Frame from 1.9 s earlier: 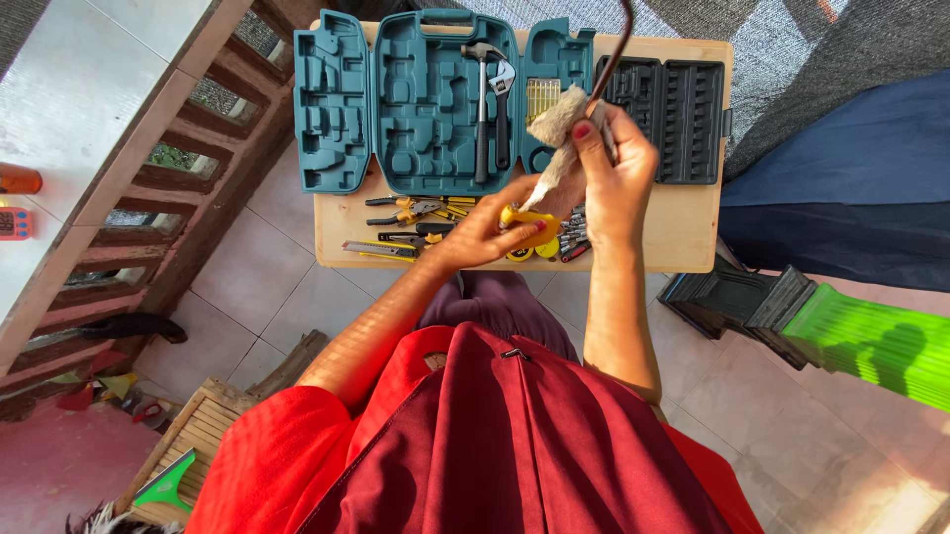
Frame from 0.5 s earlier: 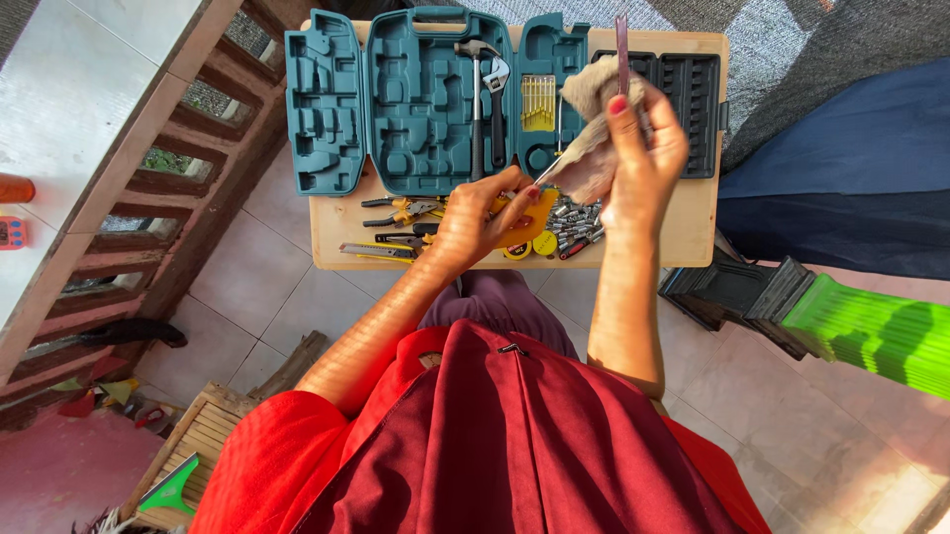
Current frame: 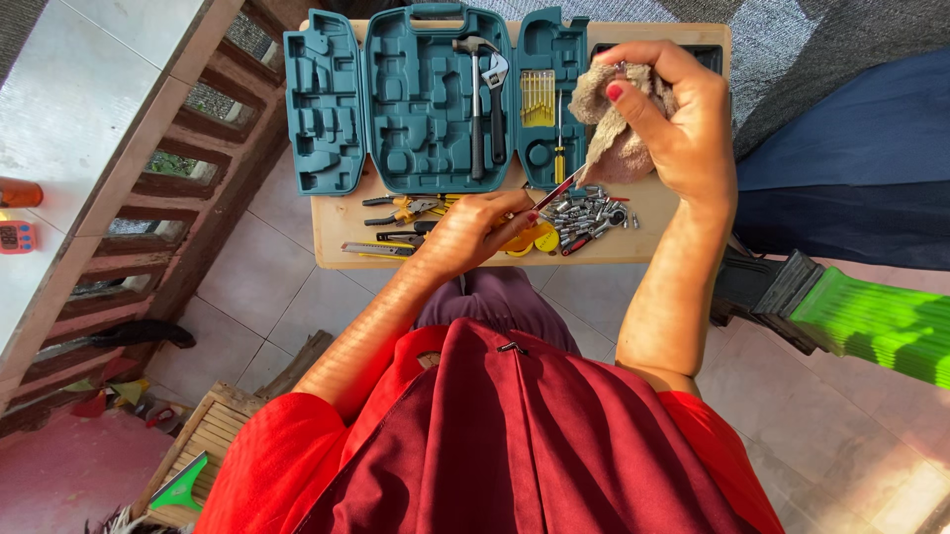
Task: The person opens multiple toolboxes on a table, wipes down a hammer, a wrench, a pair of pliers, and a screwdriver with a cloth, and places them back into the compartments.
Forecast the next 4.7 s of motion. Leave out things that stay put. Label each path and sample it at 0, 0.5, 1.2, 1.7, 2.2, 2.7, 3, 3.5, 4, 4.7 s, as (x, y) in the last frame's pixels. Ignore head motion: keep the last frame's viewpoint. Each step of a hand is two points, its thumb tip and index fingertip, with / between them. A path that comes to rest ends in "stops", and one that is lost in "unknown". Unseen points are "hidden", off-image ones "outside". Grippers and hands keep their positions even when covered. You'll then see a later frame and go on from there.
small hacksaw with yellow handle: (558, 190) (543, 180) (557, 167) (551, 167) (547, 152) (544, 142) (532, 138) (501, 112) (484, 109) (478, 96)
beige cloth: (616, 122) (564, 124) (570, 153) (559, 163) (540, 169) (523, 194) (529, 197) (524, 185) (509, 181) (571, 131)
left hand: (534, 219)/(530, 213) (528, 185)/(526, 186) (514, 166)/(519, 169) (514, 162)/(521, 168) (524, 166)/(523, 161) (533, 151)/(534, 125) (542, 153)/(545, 138) (503, 118)/(518, 111) (477, 111)/(497, 105) (456, 92)/(476, 73)
right hand: (612, 84)/(614, 60) (595, 93)/(586, 73) (588, 124)/(589, 114) (570, 138)/(571, 129) (557, 147)/(553, 143) (537, 158)/(545, 150) (565, 140)/(549, 158) (569, 145)/(552, 136) (531, 174)/(526, 165) (582, 138)/(602, 109)

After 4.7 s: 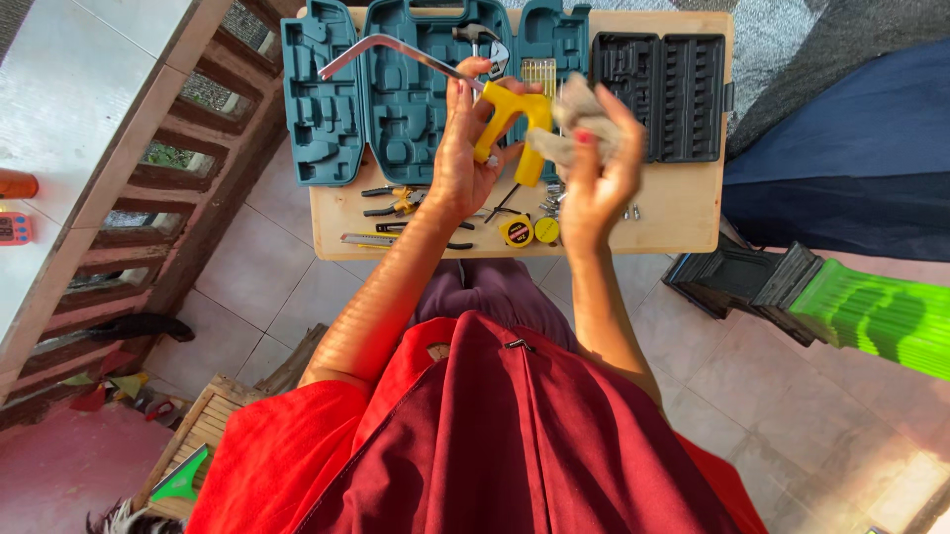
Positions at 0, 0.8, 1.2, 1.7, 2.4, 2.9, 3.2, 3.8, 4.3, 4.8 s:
small hacksaw with yellow handle: (481, 89) (483, 87) (473, 85) (472, 86) (473, 85) (458, 75) (455, 83) (447, 79) (459, 84) (456, 88)
beige cloth: (574, 125) (530, 97) (528, 150) (520, 140) (515, 191) (474, 121) (516, 134) (522, 193) (514, 189) (515, 189)
left hand: (459, 85)/(479, 66) (466, 86)/(488, 77) (453, 74)/(478, 76) (448, 72)/(473, 78) (441, 70)/(468, 77) (435, 64)/(459, 63) (424, 66)/(448, 64) (410, 67)/(438, 72) (424, 77)/(451, 80) (421, 77)/(448, 79)
right hand: (586, 131)/(606, 102) (549, 130)/(549, 96) (571, 148)/(558, 131) (536, 114)/(517, 97) (525, 161)/(536, 171) (485, 161)/(481, 121) (537, 150)/(529, 139) (477, 183)/(501, 148) (487, 155)/(489, 146) (483, 165)/(493, 143)

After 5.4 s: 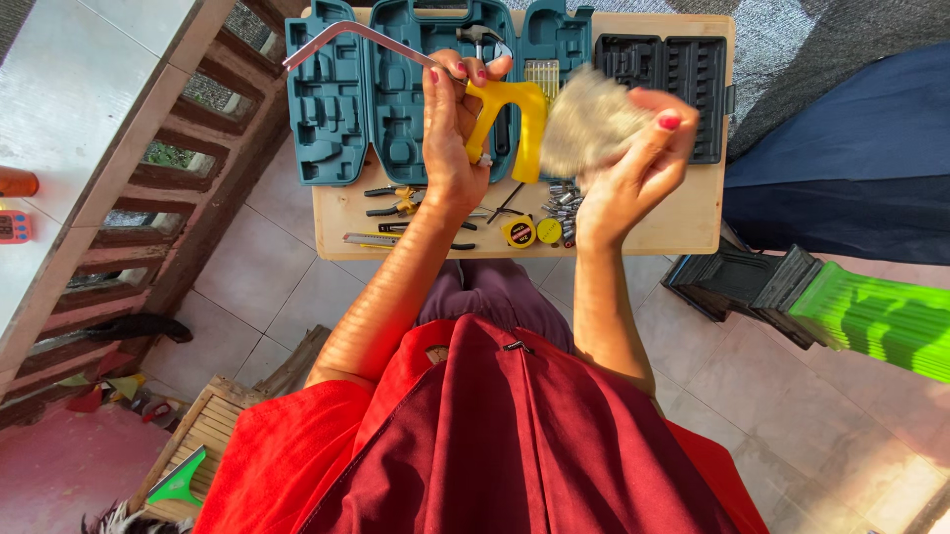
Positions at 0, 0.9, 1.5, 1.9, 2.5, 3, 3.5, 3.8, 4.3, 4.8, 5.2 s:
small hacksaw with yellow handle: (465, 86) (469, 93) (479, 88) (444, 87) (485, 122) (549, 233) (534, 203) (526, 193) (468, 145) (410, 91) (364, 71)
beige cloth: (589, 126) (538, 165) (535, 175) (535, 189) (535, 141) (537, 103) (526, 103) (520, 131) (520, 168) (458, 145) (408, 129)
left hand: (433, 72)/(459, 78) (434, 75)/(457, 84) (457, 73)/(485, 89) (417, 74)/(448, 76) (457, 101)/(498, 96) (547, 198)/(554, 231) (530, 175)/(546, 202) (517, 168)/(538, 182) (457, 119)/(491, 119) (400, 65)/(423, 51) (353, 53)/(359, 44)
right hand: (647, 110)/(615, 97) (565, 132)/(534, 142) (572, 135)/(524, 137) (558, 150)/(530, 169) (528, 142)/(534, 115) (523, 105)/(525, 73) (515, 91)/(513, 72) (510, 129)/(517, 101) (496, 165)/(493, 151) (436, 140)/(432, 129) (383, 118)/(383, 108)

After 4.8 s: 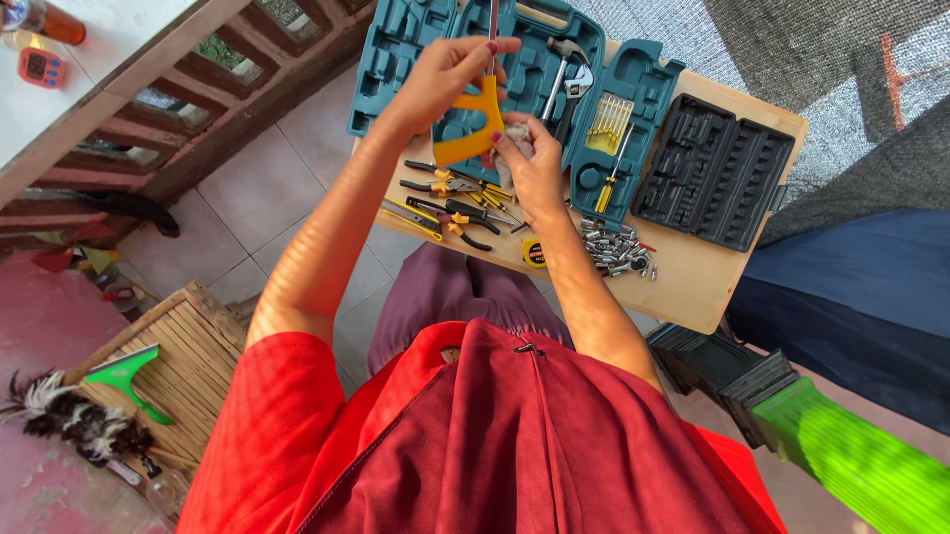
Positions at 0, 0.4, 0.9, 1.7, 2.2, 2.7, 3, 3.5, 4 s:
small hacksaw with yellow handle: (488, 77) (451, 42) (431, 68) (424, 90) (419, 88) stops
beige cloth: (514, 145) (472, 113) (443, 122) (434, 131) (431, 128) (427, 128) (414, 128) hidden hidden
left hand: (489, 48)/(515, 44) (448, 20)/(457, 14) (424, 65)/(436, 48) (413, 98)/(427, 75) (407, 100)/(420, 71) (397, 103)/(415, 76) (385, 94)/(398, 85) (389, 99)/(396, 93) (396, 111)/(403, 92)
right hand: (494, 133)/(495, 121) (453, 93)/(455, 84) (428, 107)/(431, 102) (421, 124)/(423, 119) (418, 120)/(422, 118) (413, 123)/(421, 119) (404, 125)/(408, 101) (408, 133)/(406, 106) (412, 148)/(408, 109)

